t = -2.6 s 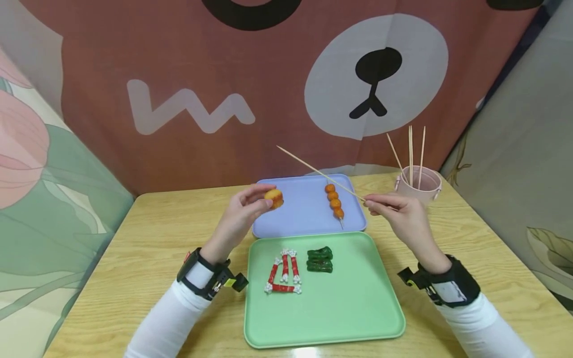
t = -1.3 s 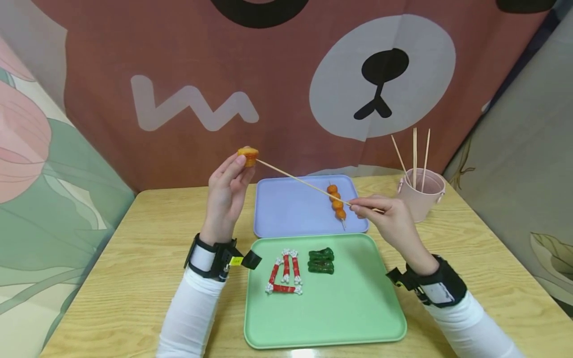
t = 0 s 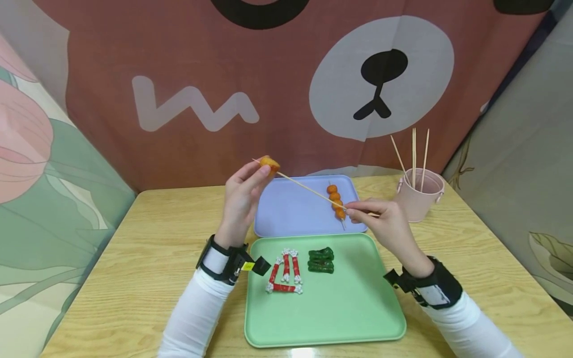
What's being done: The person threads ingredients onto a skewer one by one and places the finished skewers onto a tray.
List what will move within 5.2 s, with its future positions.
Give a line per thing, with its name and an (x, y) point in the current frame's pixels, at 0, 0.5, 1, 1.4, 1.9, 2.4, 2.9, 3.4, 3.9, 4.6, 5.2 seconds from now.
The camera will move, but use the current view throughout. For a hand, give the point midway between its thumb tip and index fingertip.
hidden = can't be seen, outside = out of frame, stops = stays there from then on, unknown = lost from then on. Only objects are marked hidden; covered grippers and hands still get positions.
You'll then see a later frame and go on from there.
wooden skewer: (313, 191) (310, 192) (307, 190) (306, 192) (304, 194) (303, 196) (315, 189) (348, 176) (369, 178) stops
orange grilled meat chunk: (269, 165) (287, 175) (309, 190) (317, 197) (324, 204) (328, 208) (338, 204) (369, 193) (389, 196) stops
left hand: (268, 163) (287, 175) (310, 191) (320, 199) (327, 207) (331, 211) (330, 208) (333, 211) (333, 232) (316, 258) (316, 256)
right hand: (351, 210) (346, 214) (345, 216) (344, 218) (343, 219) (343, 221) (354, 215) (383, 203) (404, 206) (410, 208) (407, 210)

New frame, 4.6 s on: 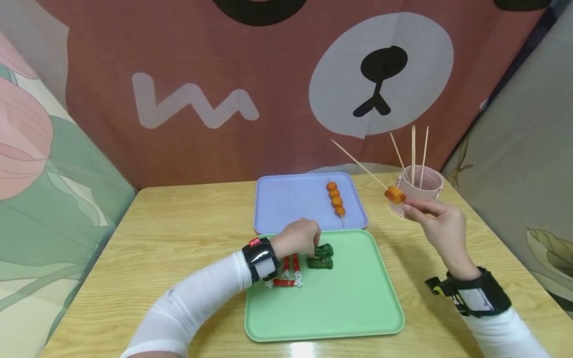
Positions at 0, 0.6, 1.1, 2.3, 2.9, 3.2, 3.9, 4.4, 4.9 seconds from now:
wooden skewer: (373, 176) (370, 179) (366, 179) (340, 187) (325, 191) stops
orange grilled meat chunk: (395, 195) (391, 197) (388, 197) (364, 200) (351, 204) stops
green pepper piece: (322, 251) (323, 251) (319, 241) (272, 178) (264, 162) (265, 161) (266, 162) (273, 164) (276, 166)
left hand: (315, 254) (315, 253) (316, 242) (268, 182) (261, 168) (264, 167) (264, 168) (272, 171) (275, 173)
right hand: (409, 204) (406, 207) (403, 207) (379, 211) (367, 213) stops

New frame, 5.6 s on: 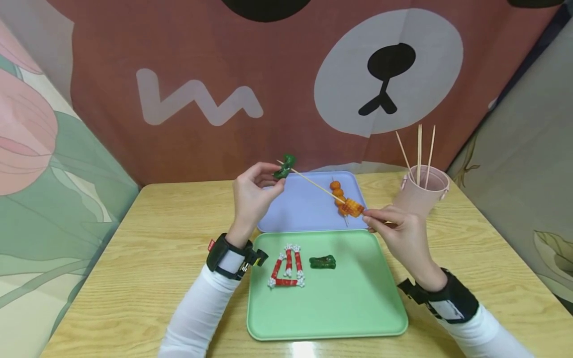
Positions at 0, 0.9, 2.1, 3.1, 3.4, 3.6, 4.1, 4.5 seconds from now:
wooden skewer: (328, 192) (326, 194) (324, 194) (348, 184) (360, 182) (367, 182) (375, 184) (373, 184)
orange grilled meat chunk: (353, 208) (350, 211) (347, 213) (368, 203) (381, 200) (387, 200) (396, 202) (394, 203)
green pepper piece: (285, 167) (307, 180) (322, 194) (345, 185) (358, 183) (365, 182) (374, 185) (372, 185)
left hand: (285, 175) (305, 189) (320, 204) (319, 213) (328, 234) (328, 246) (323, 267) (320, 261)
right hand: (367, 218) (364, 223) (360, 226) (382, 214) (395, 211) (401, 211) (409, 213) (407, 213)

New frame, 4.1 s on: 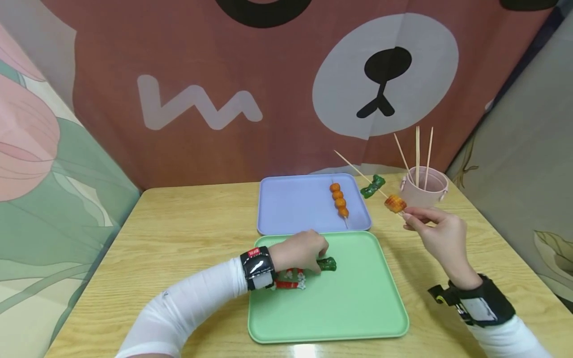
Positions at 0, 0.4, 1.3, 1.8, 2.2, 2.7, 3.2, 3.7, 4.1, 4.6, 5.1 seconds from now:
wooden skewer: (374, 185) (372, 186) (367, 183) (355, 179) (339, 183) (323, 186) (317, 190) stops
orange grilled meat chunk: (395, 203) (393, 204) (388, 200) (375, 196) (362, 199) (349, 203) (343, 207) stops
green pepper piece: (372, 186) (371, 187) (366, 183) (353, 179) (338, 183) (324, 188) (317, 193) stops
green pepper piece: (325, 264) (325, 261) (312, 237) (295, 198) (280, 174) (266, 158) (266, 156) (266, 156) (264, 153) (267, 155) (273, 157)
left hand: (324, 268) (320, 263) (313, 240) (295, 202) (279, 178) (266, 161) (265, 160) (265, 160) (262, 159) (265, 161) (271, 163)
right hand: (408, 214) (406, 214) (402, 211) (389, 207) (376, 210) (363, 213) (358, 216) stops

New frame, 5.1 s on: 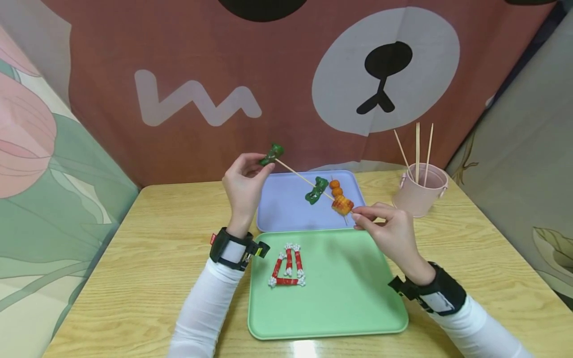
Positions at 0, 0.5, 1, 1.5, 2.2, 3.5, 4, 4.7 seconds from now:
wooden skewer: (317, 188) (317, 187) (319, 187) (320, 186) (321, 196) (325, 199) (323, 203) (316, 206)
orange grilled meat chunk: (342, 205) (342, 204) (343, 205) (343, 205) (338, 214) (329, 210) (325, 211) (318, 213)
green pepper piece: (316, 190) (316, 189) (318, 189) (319, 188) (318, 195) (323, 194) (321, 199) (314, 201)
green pepper piece: (272, 154) (274, 156) (292, 165) (303, 171) (306, 175) (318, 180) (318, 188) (311, 190)
left hand: (270, 160) (273, 161) (291, 170) (302, 177) (305, 179) (251, 188) (229, 196) (226, 196)
right hand: (357, 216) (357, 216) (357, 215) (357, 216) (350, 225) (335, 221) (331, 222) (324, 224)

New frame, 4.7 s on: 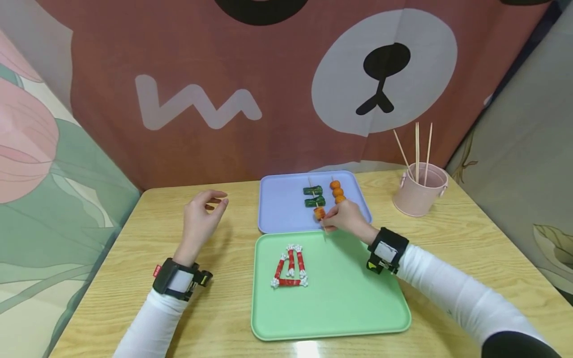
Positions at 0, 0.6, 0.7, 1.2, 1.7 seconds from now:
left hand: (228, 198) (230, 198) (231, 198) (251, 194) (276, 190)
right hand: (325, 224) (325, 224) (326, 223) (364, 172) (403, 135)

